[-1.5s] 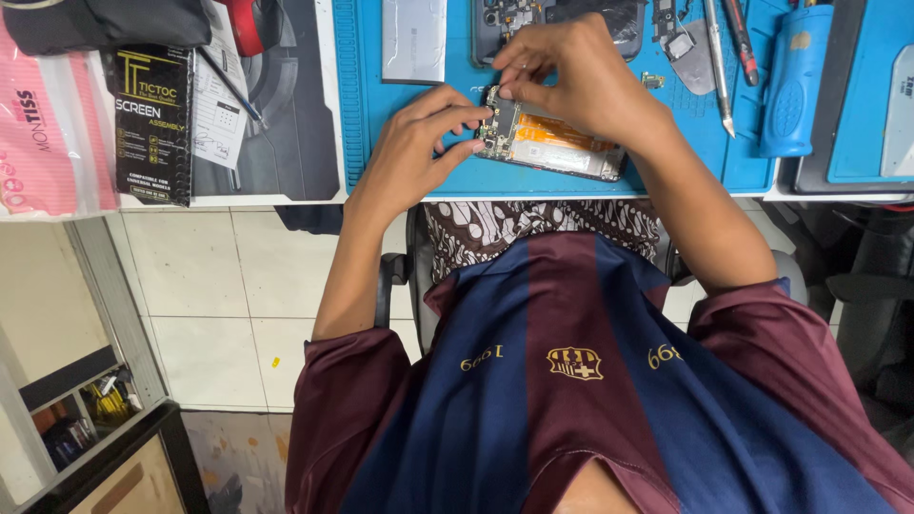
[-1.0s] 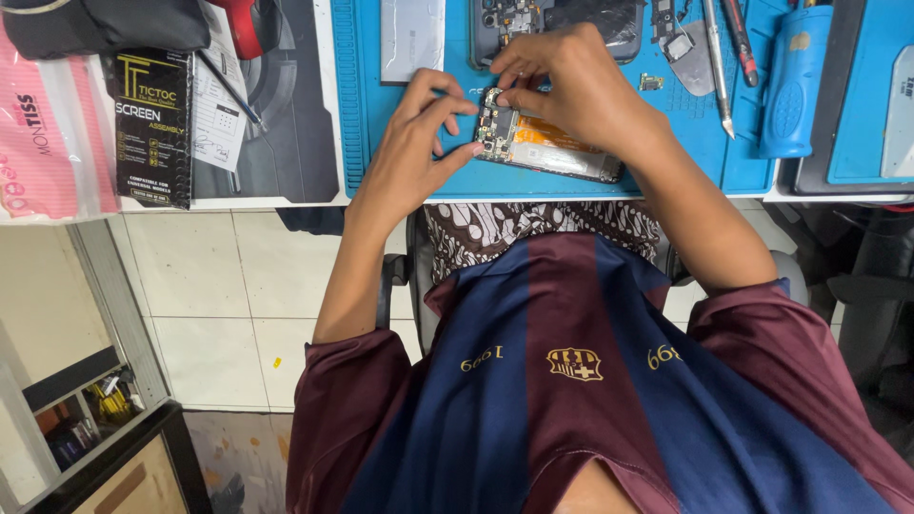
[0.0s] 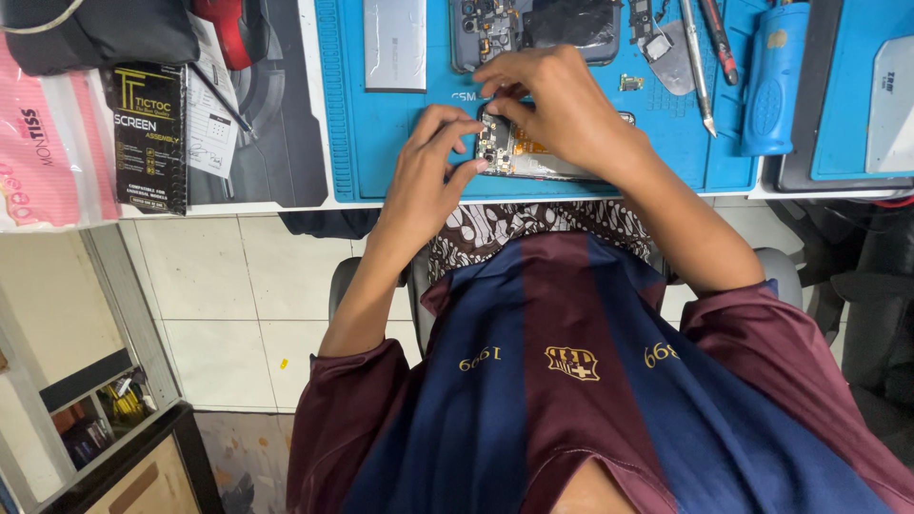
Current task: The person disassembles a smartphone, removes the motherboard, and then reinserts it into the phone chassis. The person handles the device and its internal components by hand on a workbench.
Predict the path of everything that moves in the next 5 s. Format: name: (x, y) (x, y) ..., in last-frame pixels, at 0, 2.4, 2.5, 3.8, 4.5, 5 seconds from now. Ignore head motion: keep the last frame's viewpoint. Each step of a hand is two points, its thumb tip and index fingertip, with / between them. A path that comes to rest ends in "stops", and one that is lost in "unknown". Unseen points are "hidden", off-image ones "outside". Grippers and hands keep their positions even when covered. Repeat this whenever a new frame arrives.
open phone chassis with orange flex cables: (543, 148) (565, 139) (568, 133) (641, 46) (630, 59) (623, 64)
green and black phone motherboard: (494, 140) (507, 129) (510, 123) outside outside outside
left hand: (484, 164)/(482, 129) (489, 173)/(496, 54) (489, 167)/(499, 49) outside (615, 10)/outside (611, 17)/outside
right hand: (479, 100)/(462, 63) outside (599, 24)/outside outside (680, 16)/outside (686, 25)/outside

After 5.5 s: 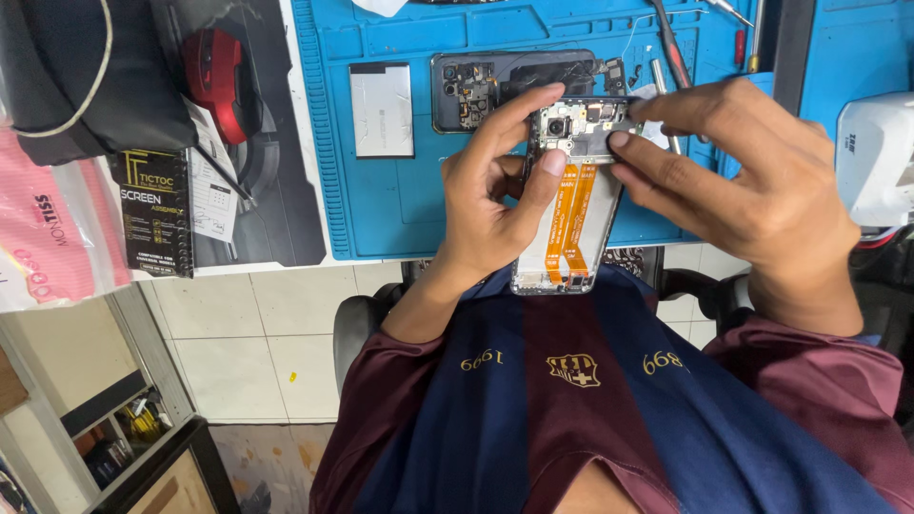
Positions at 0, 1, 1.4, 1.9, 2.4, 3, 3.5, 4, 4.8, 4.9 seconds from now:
open phone chassis with orange flex cables: (570, 197) (571, 194) (573, 188) (577, 183) (575, 180) (579, 181) (585, 183) (594, 189) (592, 189) (602, 191)
green and black phone motherboard: (586, 128) (586, 125) (587, 119) (592, 113) (591, 111) (592, 115) (600, 119) (608, 129) (605, 127) (613, 124)
left hand: (560, 155)/(546, 94) (574, 164)/(549, 88) (579, 155)/(550, 84) (586, 153)/(552, 77) (589, 145)/(554, 75) (590, 151)/(554, 81) (593, 157)/(558, 88) (603, 165)/(568, 99) (581, 153)/(561, 96) (571, 158)/(562, 98)
right hand: (620, 161)/(615, 131) (610, 154)/(618, 127) (606, 148)/(624, 123) (612, 141)/(633, 122) (611, 140)/(628, 120) (617, 144)/(636, 115) (633, 130)/(666, 80) (620, 133)/(644, 100) (631, 138)/(640, 114) (638, 135)/(644, 107)

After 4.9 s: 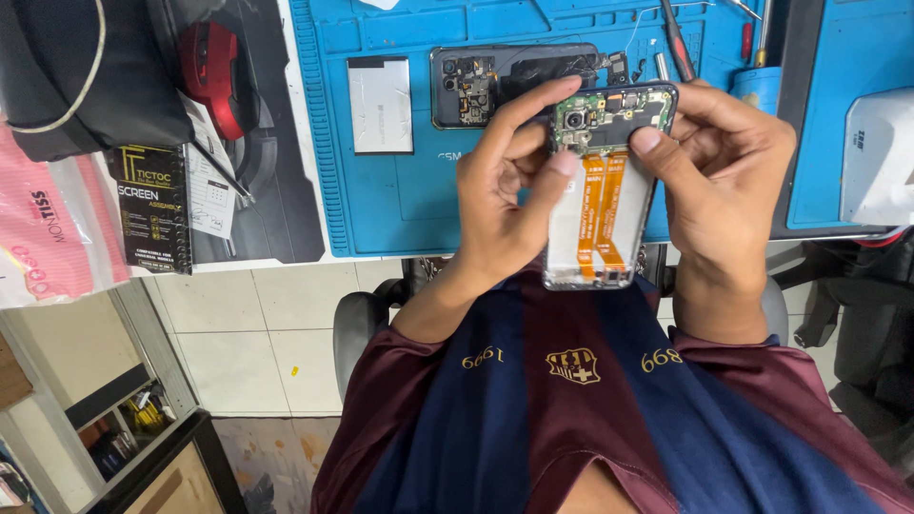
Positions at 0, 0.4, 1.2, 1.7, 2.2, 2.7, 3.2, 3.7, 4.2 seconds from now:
open phone chassis with orange flex cables: (601, 188) (612, 194) (607, 204) (602, 213) (601, 211) (598, 212) (615, 215) (616, 215) (610, 223)
green and black phone motherboard: (613, 120) (622, 126) (616, 139) (614, 145) (618, 149) (617, 154) (630, 154) (632, 153) (631, 161)
left hand: (570, 155)/(560, 94) (570, 161)/(567, 100) (565, 168)/(562, 109) (561, 170)/(563, 110) (594, 184)/(571, 108) (593, 172)/(574, 114) (572, 161)/(576, 120) (575, 173)/(581, 114) (577, 174)/(583, 119)
right hand: (639, 130)/(645, 101) (630, 128)/(647, 76) (637, 172)/(683, 74) (649, 176)/(673, 102) (648, 181)/(677, 116) (645, 174)/(685, 127) (655, 189)/(697, 110) (652, 184)/(696, 120) (647, 194)/(700, 134)

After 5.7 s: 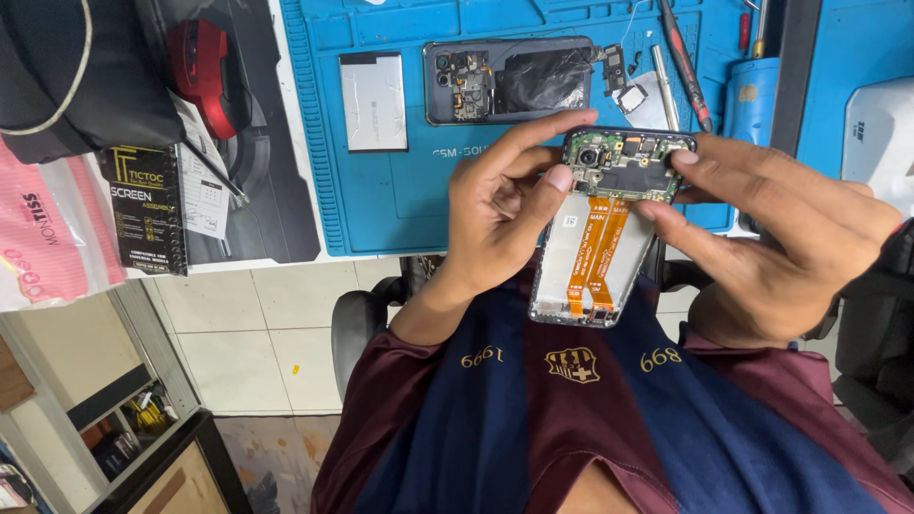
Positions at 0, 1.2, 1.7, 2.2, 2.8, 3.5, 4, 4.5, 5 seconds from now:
right hand: (636, 199)/(688, 149) (645, 176)/(677, 133) (648, 165)/(687, 125) (653, 188)/(700, 135) (645, 197)/(693, 144) (644, 203)/(697, 148) (646, 202)/(699, 148) (692, 182)/(753, 113) (679, 180)/(705, 126)

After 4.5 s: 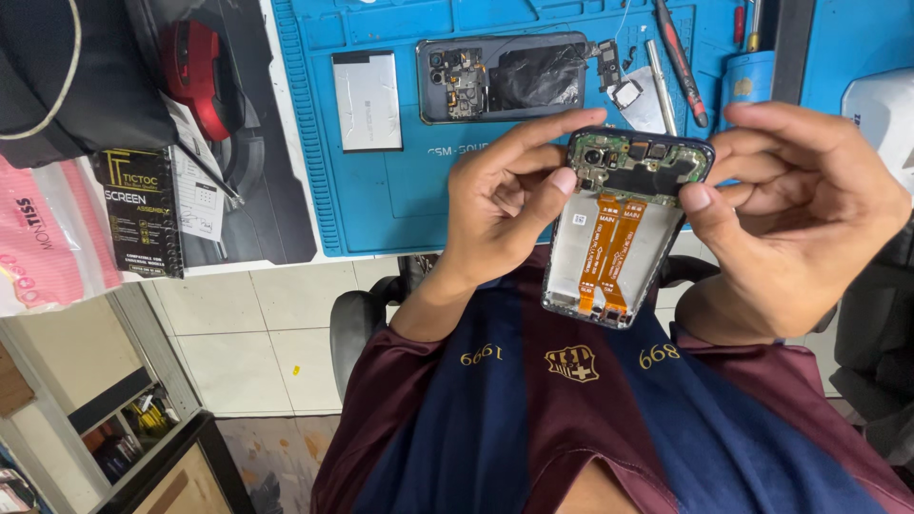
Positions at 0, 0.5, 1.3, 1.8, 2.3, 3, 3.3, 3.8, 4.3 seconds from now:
open phone chassis with orange flex cables: (615, 228) (613, 222) (611, 214) (581, 202) (576, 207) (575, 224) (577, 232) (578, 205) (572, 211)
green and black phone motherboard: (638, 166) (634, 162) (625, 154) (591, 146) (581, 155) (562, 141) (569, 144) (565, 147) (562, 164)
left hand: (574, 172)/(585, 122) (574, 174)/(580, 124) (565, 172)/(571, 121) (595, 162)/(560, 112) (603, 162)/(567, 94) (570, 143)/(567, 89) (571, 145)/(580, 86) (600, 161)/(565, 96) (598, 172)/(557, 103)
right hand: (691, 179)/(752, 109) (678, 177)/(703, 122) (663, 164)/(682, 126) (634, 160)/(643, 117) (629, 155)/(638, 139) (618, 178)/(634, 104) (624, 181)/(637, 99) (617, 161)/(622, 125) (611, 171)/(618, 154)

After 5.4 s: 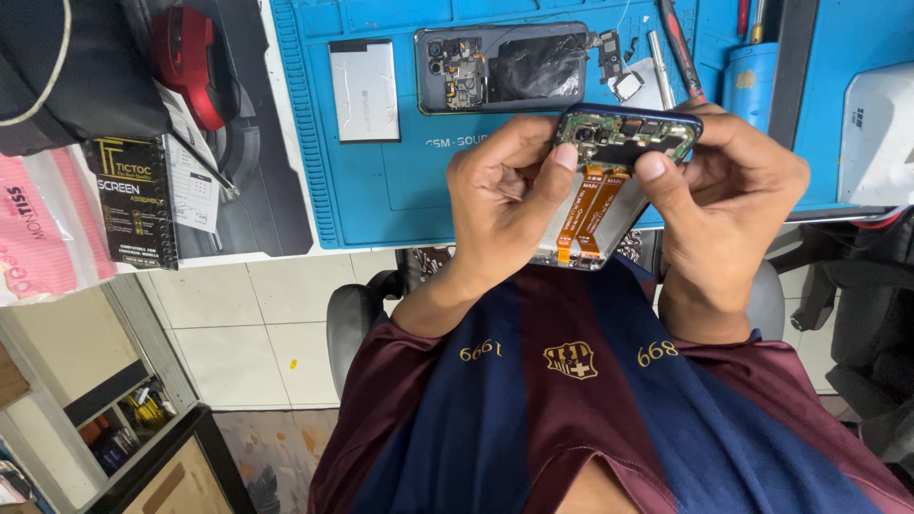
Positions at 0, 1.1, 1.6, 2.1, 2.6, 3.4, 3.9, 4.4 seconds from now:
open phone chassis with orange flex cables: (600, 191) (609, 194) (606, 188) (600, 187) (586, 199) (594, 210) (595, 219) (614, 212)
green and black phone motherboard: (626, 141) (634, 144) (616, 123) (606, 121) (573, 126) (569, 123) (584, 117) (581, 112)
left hand: (571, 148)/(573, 147) (569, 152)/(578, 123) (556, 145)/(566, 128) (584, 161)/(561, 104) (578, 141)/(553, 88) (566, 137)/(574, 99) (559, 126)/(591, 86) (564, 145)/(587, 69)
right hand: (643, 146)/(658, 134) (647, 155)/(668, 153) (653, 152)/(658, 133) (645, 144)/(650, 136) (629, 168)/(652, 96) (631, 152)/(649, 97) (649, 135)/(658, 108) (651, 127)/(656, 96)

